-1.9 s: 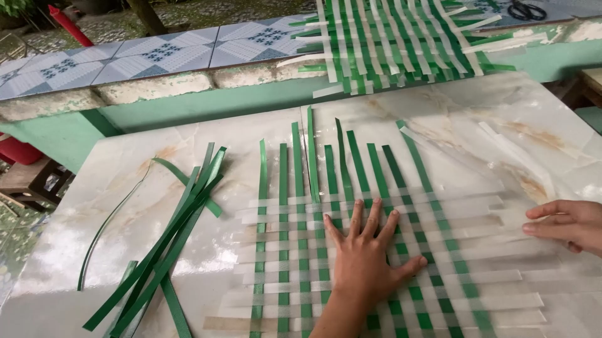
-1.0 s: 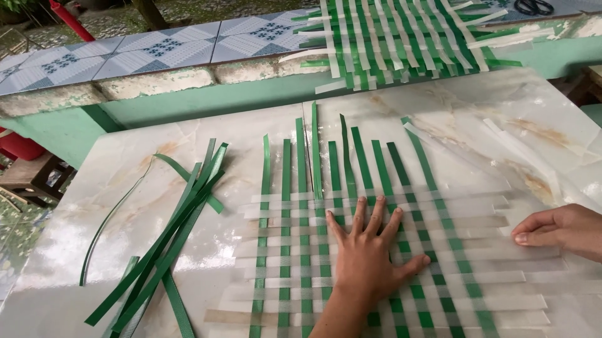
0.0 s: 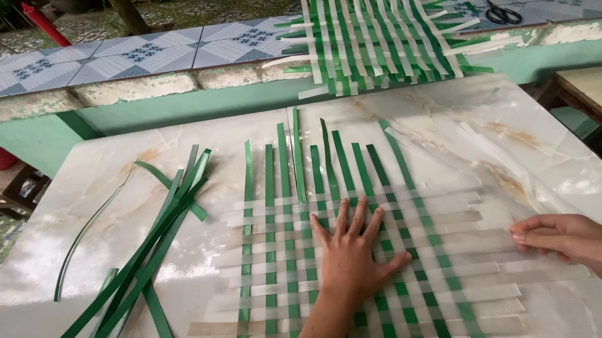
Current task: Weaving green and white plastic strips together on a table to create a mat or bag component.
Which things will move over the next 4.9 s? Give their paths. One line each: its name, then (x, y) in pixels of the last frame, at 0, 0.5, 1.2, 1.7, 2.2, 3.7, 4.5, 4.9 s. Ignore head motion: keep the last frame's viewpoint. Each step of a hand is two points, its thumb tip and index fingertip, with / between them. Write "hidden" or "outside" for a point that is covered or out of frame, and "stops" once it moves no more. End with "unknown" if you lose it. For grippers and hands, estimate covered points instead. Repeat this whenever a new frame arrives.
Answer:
right hand: (514, 236)/(512, 235) (506, 242)/(508, 248) (502, 242)/(503, 244) (497, 238)/(505, 249) (489, 241)/(498, 254) (518, 245)/(523, 256) (509, 250)/(509, 258) (506, 250)/(505, 258)

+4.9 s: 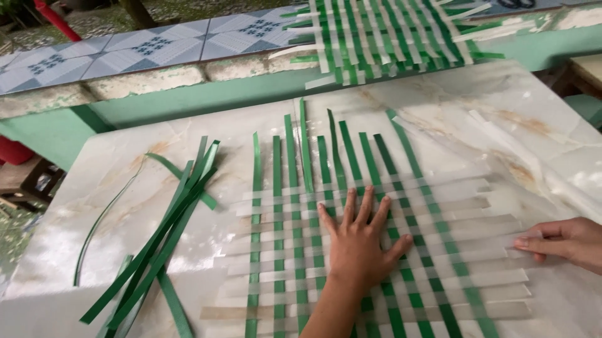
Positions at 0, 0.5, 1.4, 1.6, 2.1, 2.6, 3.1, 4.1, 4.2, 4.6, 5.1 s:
green and white woven mat in progress: (357, 248) (357, 248) (357, 248) (357, 248) (357, 248) (357, 248) (348, 241) (347, 239) (349, 239) (345, 244) (336, 244)
left hand: (412, 235)/(390, 197) (405, 222)/(388, 193) (301, 261)/(265, 239) (279, 268)/(262, 241) (252, 294)/(252, 231) (252, 282)/(254, 231) (256, 283)/(263, 230) (249, 277)/(257, 232) (259, 271)/(255, 231) (300, 276)/(282, 242) (253, 269)/(250, 245)
right hand: (514, 238)/(513, 246) (429, 234)/(434, 202) (403, 241)/(414, 211) (432, 229)/(432, 204) (455, 250)/(435, 194) (459, 242)/(436, 195) (450, 241)/(430, 205) (440, 239)/(416, 201) (439, 234)/(418, 200) (408, 268)/(398, 224) (405, 272)/(403, 230)

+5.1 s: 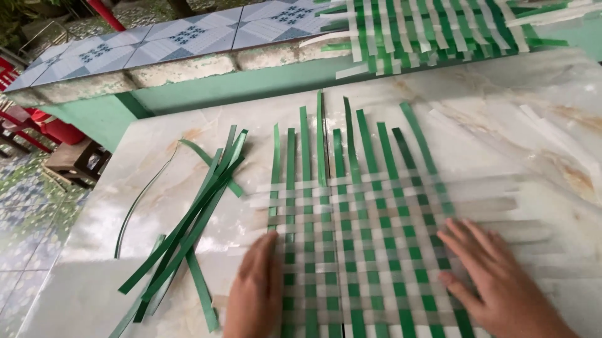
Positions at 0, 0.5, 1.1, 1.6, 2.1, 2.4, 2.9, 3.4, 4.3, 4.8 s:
green and white woven mat in progress: (363, 241) (341, 238) (354, 233) stops
translucent white plastic strip: (519, 158) (519, 158) (547, 174) (539, 175) (537, 143) (406, 171) (398, 180) (404, 177) (404, 184) (402, 169)
left hand: (276, 258)/(275, 233) (398, 264)/(361, 217) (400, 264)/(360, 216) (400, 266)/(360, 219) (411, 262)/(367, 217) (420, 264)/(378, 216) (420, 259)/(380, 215) stops
right hand: (436, 275)/(436, 231) (416, 273)/(414, 234) (550, 195)/(559, 180) (551, 208)/(558, 197) (556, 174)/(562, 178) (430, 175)/(419, 171) (409, 185)/(406, 177) (421, 181)/(406, 176) (417, 188)/(415, 187) (398, 194)/(392, 172)

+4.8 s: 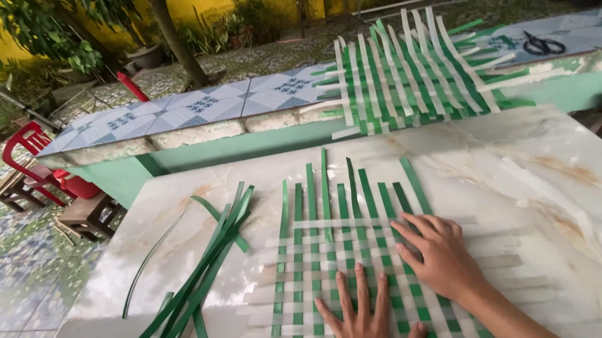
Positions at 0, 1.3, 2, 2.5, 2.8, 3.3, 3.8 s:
translucent white plastic strip: (400, 223) (416, 239) (459, 228) (463, 308) (466, 315) (505, 224) (514, 215)
left hand: (428, 316)/(383, 270) (424, 324)/(385, 276) (373, 289)/(354, 263) (353, 305)/(360, 300) (374, 293)/(372, 296) (362, 287)/(367, 283) (410, 257)/(408, 238)
right hand: (398, 247)/(391, 225) (415, 242)/(411, 239) (459, 229)/(457, 235) (526, 312)/(543, 300) (499, 333)/(479, 298) (521, 242)/(502, 217) (495, 219)/(484, 210)

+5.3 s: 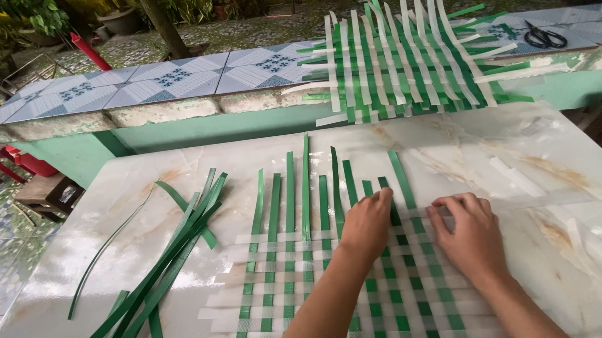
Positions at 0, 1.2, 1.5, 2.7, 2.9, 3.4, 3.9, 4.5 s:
translucent white plastic strip: (499, 206) (494, 209) (498, 210) (489, 209) (485, 207) (479, 211) (476, 213) (472, 218)
left hand: (366, 222)/(384, 209) (383, 217)/(382, 204) (380, 215)/(377, 202) (360, 210)/(350, 198) (371, 224)/(343, 198) (362, 217)/(350, 207) (363, 217)/(351, 205) (358, 214)/(353, 207)
right hand: (429, 211)/(434, 209) (406, 233)/(413, 219) (405, 232)/(415, 215) (408, 232)/(415, 216) (408, 232)/(419, 215) (409, 228)/(419, 216) (414, 227)/(420, 214) (414, 226)/(416, 217)

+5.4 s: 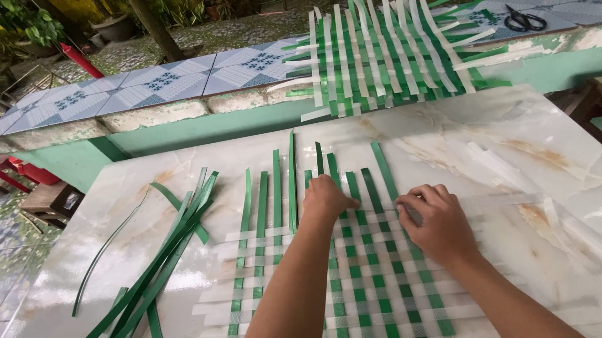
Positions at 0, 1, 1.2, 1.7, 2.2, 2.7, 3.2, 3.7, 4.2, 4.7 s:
translucent white plastic strip: (450, 202) (439, 196) (436, 196) (433, 198) (433, 197) (434, 198) (432, 199) (428, 202) (421, 200) (413, 198)
left hand: (353, 206)/(331, 193) (328, 212)/(337, 202) (329, 216)/(336, 203) (331, 214)/(335, 204) (328, 206)/(332, 198) (327, 203)/(329, 194) (328, 208)/(327, 197) (323, 206)/(319, 197) (318, 200)/(303, 199) (325, 214)/(303, 203)
right hand: (401, 208)/(400, 204) (394, 210)/(398, 206) (392, 213)/(398, 206) (390, 214)/(396, 205) stops

